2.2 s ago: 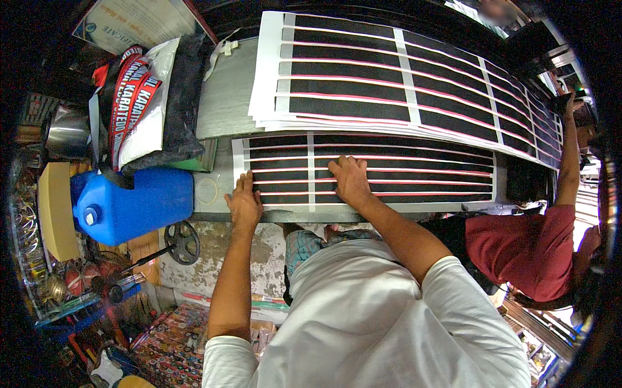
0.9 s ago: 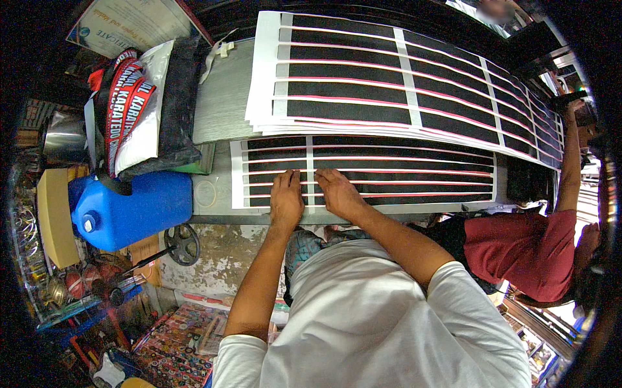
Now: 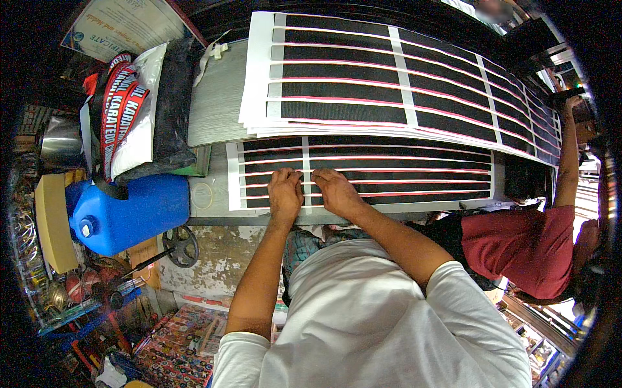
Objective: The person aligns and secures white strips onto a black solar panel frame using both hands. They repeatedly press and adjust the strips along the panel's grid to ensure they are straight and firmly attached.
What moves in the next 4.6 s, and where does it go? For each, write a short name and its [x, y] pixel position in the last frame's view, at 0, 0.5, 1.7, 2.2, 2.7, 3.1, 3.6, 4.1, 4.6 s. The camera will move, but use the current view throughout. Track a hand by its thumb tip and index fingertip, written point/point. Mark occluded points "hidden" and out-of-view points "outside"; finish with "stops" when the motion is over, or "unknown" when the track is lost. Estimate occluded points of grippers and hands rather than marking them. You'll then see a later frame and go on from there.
left hand: [297, 183]/[299, 174] [298, 182]/[299, 174] [307, 181]/[310, 171] [280, 184]/[279, 171] [250, 185]/[243, 169] [251, 182]/[244, 168] [253, 185]/[248, 166] unknown
right hand: [324, 191]/[314, 177] [327, 194]/[315, 177] [330, 197]/[318, 182] [332, 195]/[322, 178] [333, 169]/[332, 160] [328, 169]/[327, 159] [325, 172]/[325, 162] [327, 165]/[328, 157] [324, 184]/[319, 173]

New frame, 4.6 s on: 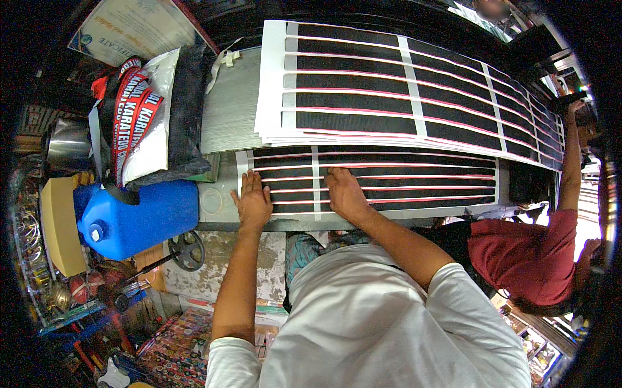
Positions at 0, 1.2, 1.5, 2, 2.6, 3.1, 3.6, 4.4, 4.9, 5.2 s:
left hand: [265, 188]/[256, 172] [306, 189]/[303, 173] [307, 190]/[304, 173] [305, 187]/[304, 173] [312, 178]/[314, 164] [307, 177]/[310, 164] [261, 182]/[254, 168] stops
right hand: [333, 191]/[328, 180] [330, 193]/[327, 177] [330, 196]/[326, 177] [331, 195]/[324, 177] [334, 196]/[325, 177] [333, 198]/[325, 175] [351, 179]/[350, 168] [329, 169]/[328, 150] [327, 175]/[327, 157] [329, 172]/[326, 149]

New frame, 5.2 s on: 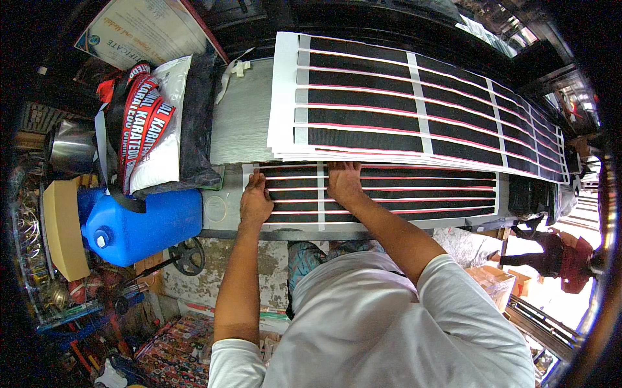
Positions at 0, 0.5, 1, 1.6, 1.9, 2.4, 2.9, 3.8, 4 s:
right hand: [333, 182]/[330, 160] [327, 178]/[331, 168] [327, 176]/[332, 168] [329, 179]/[333, 171] [332, 176]/[332, 168] [331, 175]/[332, 168] [334, 164]/[335, 156] [333, 161]/[341, 144] [332, 161]/[340, 142]

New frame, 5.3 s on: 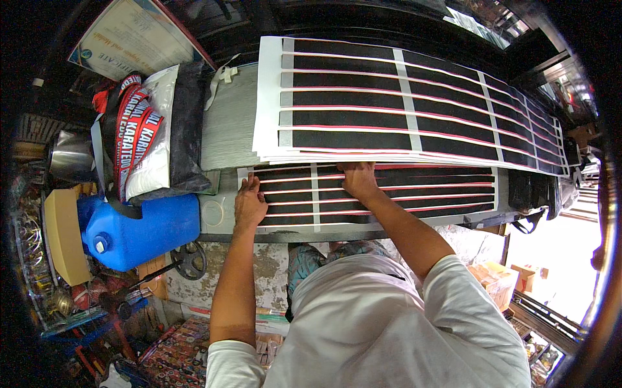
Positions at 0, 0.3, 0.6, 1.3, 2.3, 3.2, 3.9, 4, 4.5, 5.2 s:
left hand: [258, 194]/[255, 177] [258, 193]/[256, 176] [259, 194]/[256, 176] [274, 188]/[271, 176] [311, 182]/[310, 166] [306, 180]/[307, 158] [274, 204]/[267, 190] [268, 185]/[257, 169] [262, 181]/[255, 166] [260, 182]/[258, 163]
right hand: [343, 178]/[337, 165] [342, 177]/[337, 165] [344, 177]/[338, 166] [350, 184]/[346, 174] [348, 190]/[343, 178] [344, 189]/[341, 177] [347, 182]/[346, 173] [340, 168]/[343, 160] [331, 170]/[329, 159] [349, 140]/[334, 133]

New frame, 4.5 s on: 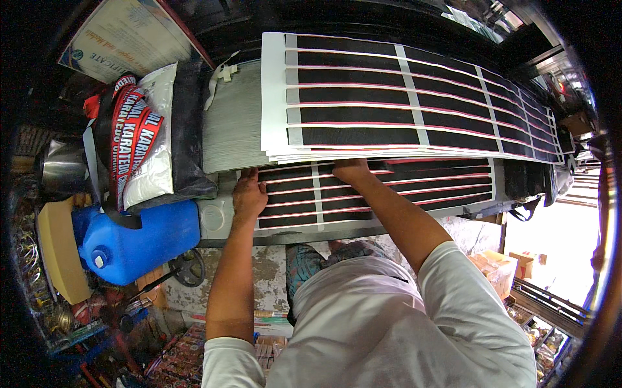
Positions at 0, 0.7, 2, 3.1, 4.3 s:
right hand: [330, 168]/[327, 157] [346, 137]/[331, 130] [336, 151]/[326, 143] [332, 148]/[326, 142] [331, 167]/[329, 157]

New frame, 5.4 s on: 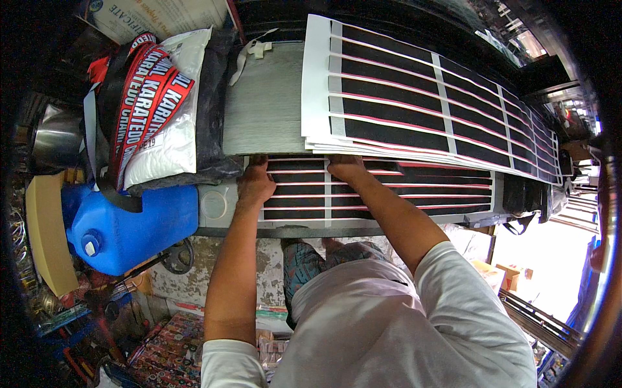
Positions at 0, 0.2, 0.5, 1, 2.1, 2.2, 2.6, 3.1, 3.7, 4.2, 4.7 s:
left hand: [267, 176]/[264, 156] [268, 176]/[265, 157] [267, 176]/[264, 153] [268, 174]/[264, 155] [258, 191]/[238, 183] [257, 193]/[237, 188] [276, 211]/[274, 216] [306, 206]/[301, 210] [307, 210]/[306, 214] [300, 212]/[300, 214] [301, 210]/[304, 211]
right hand: [328, 165]/[325, 155] [330, 165]/[328, 156] [335, 150]/[327, 142] [344, 144]/[342, 133] [336, 166]/[336, 151] [347, 170]/[347, 158] [387, 226]/[390, 220] [385, 231]/[386, 228] [372, 224]/[372, 220] [325, 220]/[323, 207] [329, 218]/[327, 204]

